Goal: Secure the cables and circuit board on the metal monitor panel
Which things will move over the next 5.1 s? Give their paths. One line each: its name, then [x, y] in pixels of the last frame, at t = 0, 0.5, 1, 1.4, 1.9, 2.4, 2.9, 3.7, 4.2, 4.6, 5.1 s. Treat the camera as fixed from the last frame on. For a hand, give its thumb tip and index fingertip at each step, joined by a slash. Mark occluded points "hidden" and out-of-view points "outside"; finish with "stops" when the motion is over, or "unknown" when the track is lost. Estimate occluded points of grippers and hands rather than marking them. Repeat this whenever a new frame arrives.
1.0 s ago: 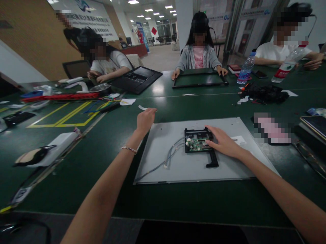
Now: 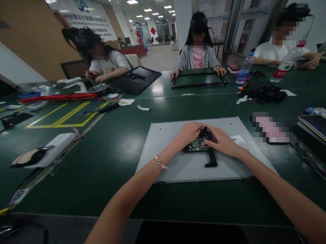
long white tape strip: [144, 108] [144, 108] [142, 108] [142, 108] [159, 121] [163, 131] [168, 145] [167, 156] [166, 155] [171, 160] [172, 167]
left hand: [200, 129]/[203, 128] [192, 121]/[198, 121] [151, 115]/[152, 112] [152, 112]/[151, 109] [160, 121]/[165, 117] [170, 139]/[178, 124] [171, 143]/[177, 127] [169, 158]/[173, 157] [169, 162]/[171, 157] [171, 159]/[169, 154] [172, 162]/[170, 158]
right hand: [206, 142]/[204, 125] [206, 142]/[203, 125] [205, 142]/[203, 125] [205, 142]/[203, 124] [206, 142]/[203, 124] [189, 143]/[183, 129] [179, 144]/[174, 144] [174, 162]/[171, 161] [176, 167]/[174, 166] [169, 203]/[172, 167] [171, 211]/[175, 175]

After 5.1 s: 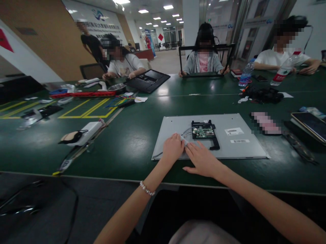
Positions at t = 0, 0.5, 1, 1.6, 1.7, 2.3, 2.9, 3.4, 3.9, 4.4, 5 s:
grey metal monitor panel: [206, 137] [206, 137] [206, 137] [203, 137] [203, 137] [203, 139] [198, 139] [194, 138] [176, 136] [167, 132] [153, 128]
long white tape strip: [184, 140] [136, 116] stops
left hand: [183, 140]/[181, 138] [180, 137]/[179, 132] [174, 130]/[176, 125] [171, 132]/[174, 129] [172, 133]/[175, 129] [196, 146]/[197, 137] [201, 150]/[202, 139] [199, 152]/[202, 142] [199, 154]/[202, 143] [199, 154]/[202, 141] [198, 153]/[200, 138]
right hand: [183, 169]/[186, 148] [200, 139]/[195, 129] [237, 117]/[239, 116] [237, 123]/[240, 127] [238, 123]/[240, 126] [237, 127]/[239, 128] [230, 134]/[231, 129] [220, 145]/[220, 131] [211, 164]/[199, 143] [200, 154]/[188, 137] [175, 149]/[172, 134]

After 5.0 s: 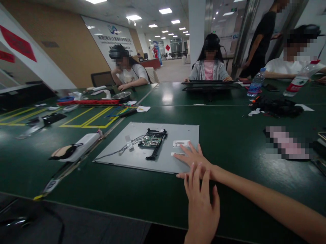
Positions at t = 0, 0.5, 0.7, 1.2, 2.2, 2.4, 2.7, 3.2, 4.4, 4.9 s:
green circuit board in black bracket: [152, 141] [152, 141] [152, 141] [152, 141] [153, 136] [151, 131] stops
left hand: [208, 189]/[210, 169] [209, 186]/[211, 167] [210, 186]/[211, 168] [211, 187]/[213, 170] [161, 142]/[155, 134] [162, 133]/[154, 128] [161, 133]/[154, 128] [151, 118]/[152, 112] unknown

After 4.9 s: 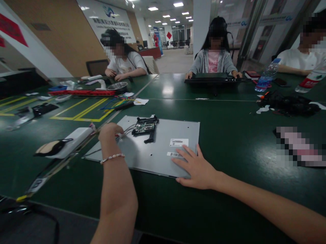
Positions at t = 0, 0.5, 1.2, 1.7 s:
long white tape strip: hidden [121, 123] [149, 116] [152, 116]

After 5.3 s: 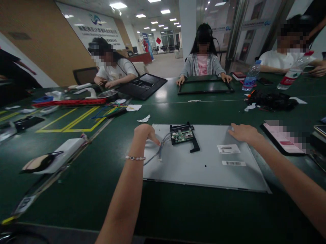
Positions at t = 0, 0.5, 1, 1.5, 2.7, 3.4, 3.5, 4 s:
grey metal monitor panel: [196, 154] [205, 155] [214, 153] stops
green circuit board in black bracket: [182, 136] [182, 136] [182, 136] [202, 137] [211, 143] stops
left hand: [161, 145]/[153, 140] [169, 147]/[158, 143] [178, 149]/[166, 145] [192, 137]/[186, 120] [204, 152]/[205, 131] [157, 119]/[154, 113] [151, 120]/[150, 115] [147, 119]/[147, 120]
right hand: [229, 130]/[233, 126] [240, 141]/[240, 133] [232, 146]/[230, 131] [230, 147]/[225, 135] stops

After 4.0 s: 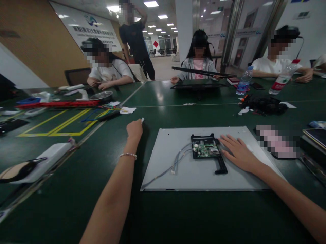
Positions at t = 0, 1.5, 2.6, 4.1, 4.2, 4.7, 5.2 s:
long white tape strip: [142, 120] hidden [181, 146] [171, 143] stops
left hand: [140, 123]/[141, 124] [153, 138]/[155, 139] [189, 145]/[192, 145] [200, 162]/[205, 148] [200, 162]/[204, 148] [200, 162]/[203, 146] [188, 147]/[189, 137]
right hand: [223, 152]/[219, 140] [224, 153]/[220, 141] [226, 151]/[221, 137] [212, 137]/[209, 137] stops

